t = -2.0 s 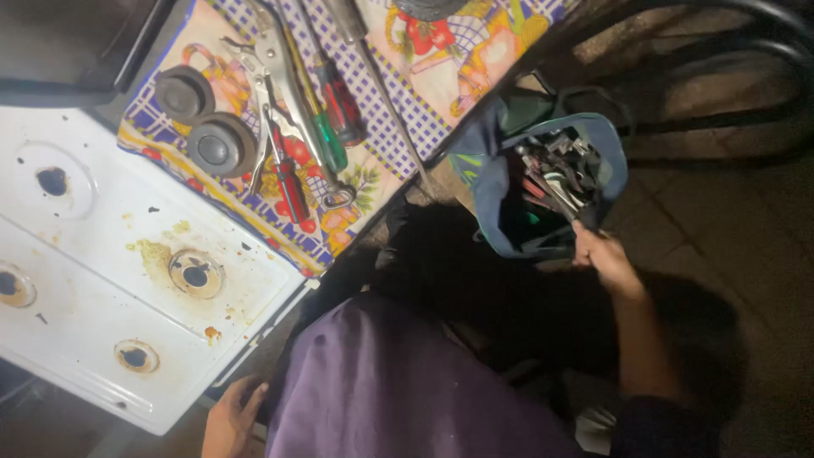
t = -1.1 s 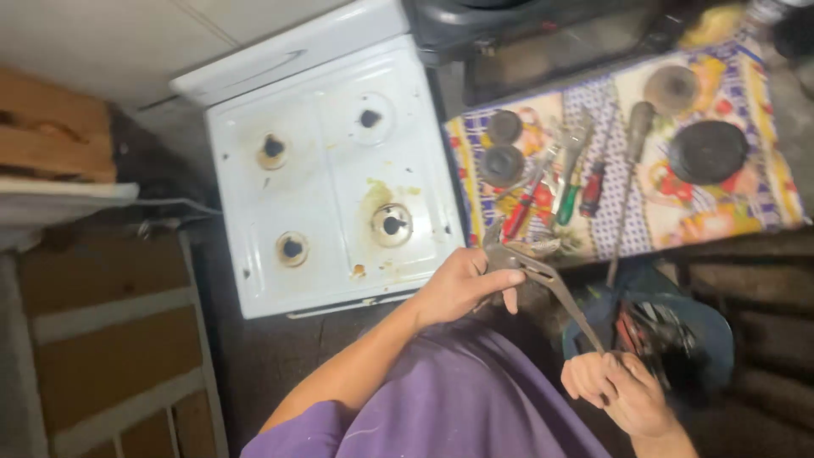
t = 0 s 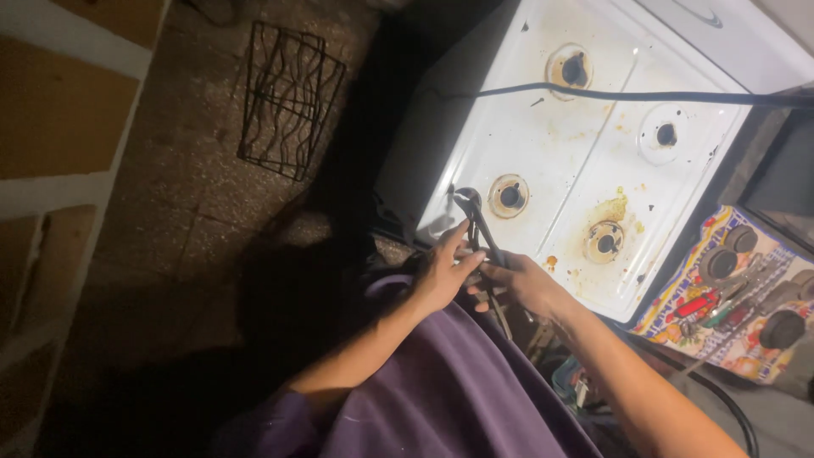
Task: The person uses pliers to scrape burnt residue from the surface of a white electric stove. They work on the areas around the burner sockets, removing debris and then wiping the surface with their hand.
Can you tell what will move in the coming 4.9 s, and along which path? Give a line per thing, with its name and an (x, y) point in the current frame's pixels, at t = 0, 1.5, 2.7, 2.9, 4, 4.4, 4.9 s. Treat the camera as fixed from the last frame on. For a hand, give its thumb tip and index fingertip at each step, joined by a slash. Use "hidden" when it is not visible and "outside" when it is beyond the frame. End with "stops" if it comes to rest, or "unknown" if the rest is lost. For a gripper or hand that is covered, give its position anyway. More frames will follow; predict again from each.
tongue-and-groove pliers: (486, 239) (493, 223) (486, 238) (472, 237) (457, 236) (509, 212) (469, 228)
left hand: (482, 258)/(467, 226) (439, 228)/(434, 208) (445, 210)/(455, 177) (445, 209)/(456, 185) (438, 207)/(456, 188) (433, 220)/(438, 176) (443, 210)/(456, 182)
right hand: (472, 267)/(469, 257) (497, 245)/(504, 230) (484, 264)/(482, 248) (466, 265)/(459, 255) (447, 261)/(442, 259) (529, 226)/(527, 215) (456, 249)/(454, 236)

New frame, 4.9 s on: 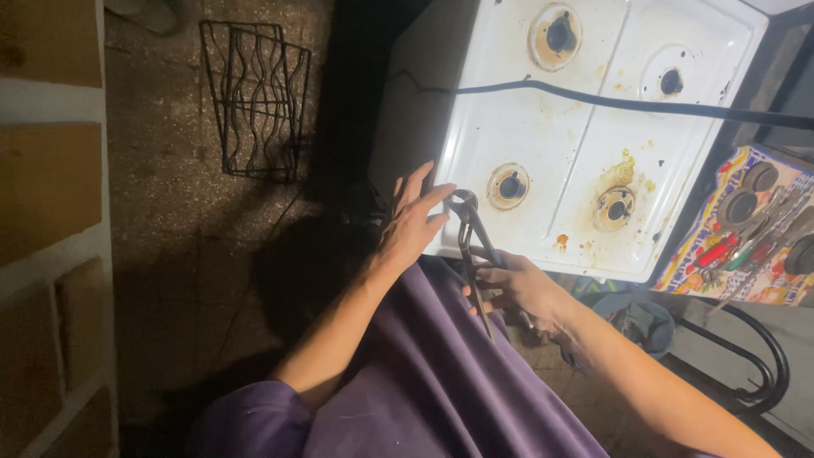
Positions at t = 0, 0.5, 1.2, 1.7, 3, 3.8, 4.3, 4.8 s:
tongue-and-groove pliers: (477, 244) (466, 246) (486, 249) (469, 245) (468, 244) (493, 211) (471, 247) (488, 229)
right hand: (468, 272)/(462, 251) (460, 268)/(454, 250) (483, 282)/(474, 261) (461, 283)/(457, 266) (458, 278)/(456, 259) (519, 222)/(509, 209) (464, 273)/(459, 257) (517, 258)/(501, 246)

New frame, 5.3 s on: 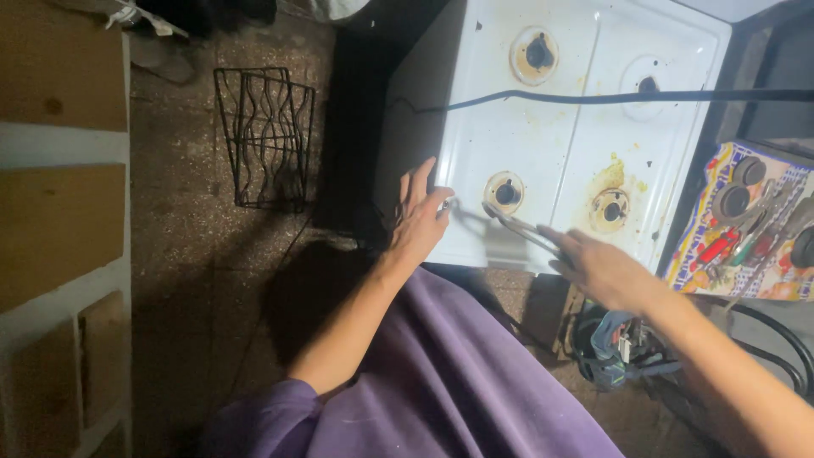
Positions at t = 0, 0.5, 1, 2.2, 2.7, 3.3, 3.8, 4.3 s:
tongue-and-groove pliers: (532, 234) (539, 274) (593, 282) (780, 286) (809, 242) outside stops
left hand: (445, 210)/(449, 199) (489, 232)/(494, 211) (551, 232)/(548, 220) (522, 255)/(520, 250) (455, 237)/(421, 225) (426, 230)/(401, 229) (418, 225)/(396, 227) (445, 221)/(418, 235)
right hand: (555, 262)/(544, 227) (529, 309)/(511, 301) (578, 314)/(549, 303) (752, 299)/(743, 299) (772, 256)/(809, 246) (719, 253)/(733, 241) (648, 249)/(653, 243) (671, 244)/(665, 245)

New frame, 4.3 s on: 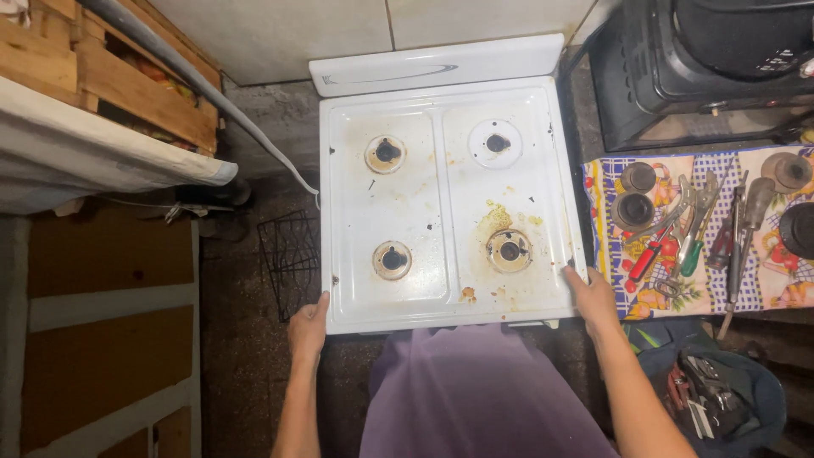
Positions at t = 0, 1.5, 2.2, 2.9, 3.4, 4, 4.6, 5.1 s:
tongue-and-groove pliers: (741, 235) (743, 253) (739, 244) (762, 255) (746, 236) (730, 326) (421, 279) (394, 282)
left hand: (326, 294)/(323, 310) (340, 305)/(336, 312) (337, 315)/(334, 315) (340, 296)/(323, 289) (341, 281)/(332, 283) (341, 283)/(332, 284) (377, 276)/(366, 262) (403, 297)/(397, 275)
right hand: (569, 268)/(582, 271) (720, 290)/(766, 280) (724, 281)/(754, 271) (758, 267)/(761, 249) (804, 297)/(783, 265) (743, 368)/(721, 366) (439, 298)/(444, 305) (400, 301)/(410, 307)

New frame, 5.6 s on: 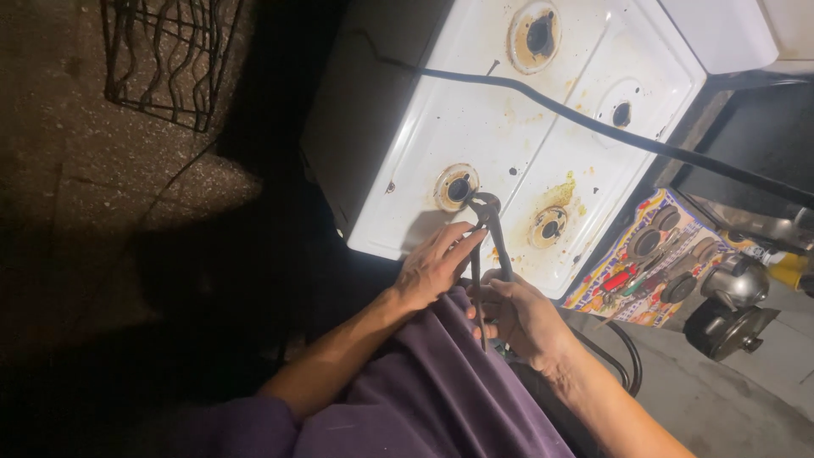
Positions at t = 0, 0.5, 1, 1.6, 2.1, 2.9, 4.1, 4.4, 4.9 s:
tongue-and-groove pliers: (488, 249) (490, 249) (511, 239) (522, 252) (489, 251) (519, 202) (517, 206) (571, 227) (525, 320)
left hand: (466, 251)/(485, 232) (457, 248)/(486, 234) (479, 261)/(491, 235) (478, 267)/(494, 232) (463, 252)/(483, 228) (462, 254)/(468, 250) (465, 256)/(471, 251) (461, 213)/(474, 203) (484, 210)/(475, 210)
right hand: (493, 280)/(479, 285) (481, 279)/(474, 292) (531, 274)/(532, 273) (531, 287)/(528, 262) (495, 288)/(481, 266) (584, 196)/(563, 189) (598, 210)/(543, 185) (601, 265)/(593, 229) (532, 360)/(528, 334)

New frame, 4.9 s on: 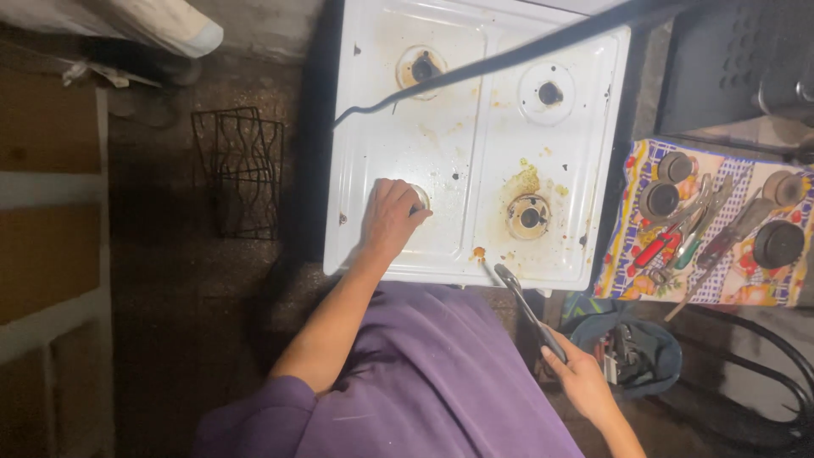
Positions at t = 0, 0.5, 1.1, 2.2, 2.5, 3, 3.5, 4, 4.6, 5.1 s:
tongue-and-groove pliers: (528, 310) (550, 301) (560, 297) (570, 298) (565, 296) (559, 298) (546, 254) (474, 108) (463, 82) (464, 78)
left hand: (430, 213)/(414, 213) (435, 212)/(420, 216) (435, 217)/(425, 204) (428, 216)/(427, 205) (440, 228)/(439, 213) (413, 240)/(406, 230) (398, 190)/(398, 186) (417, 119)/(407, 96) (436, 89)/(432, 58) (431, 86)/(428, 53)
right hand: (544, 351)/(540, 326) (572, 340)/(565, 313) (583, 335)/(574, 309) (584, 338)/(576, 319) (579, 336)/(572, 317) (575, 339)/(568, 318) (555, 293)/(545, 286) (481, 128)/(482, 125) (475, 92)/(481, 95) (469, 80)/(481, 92)

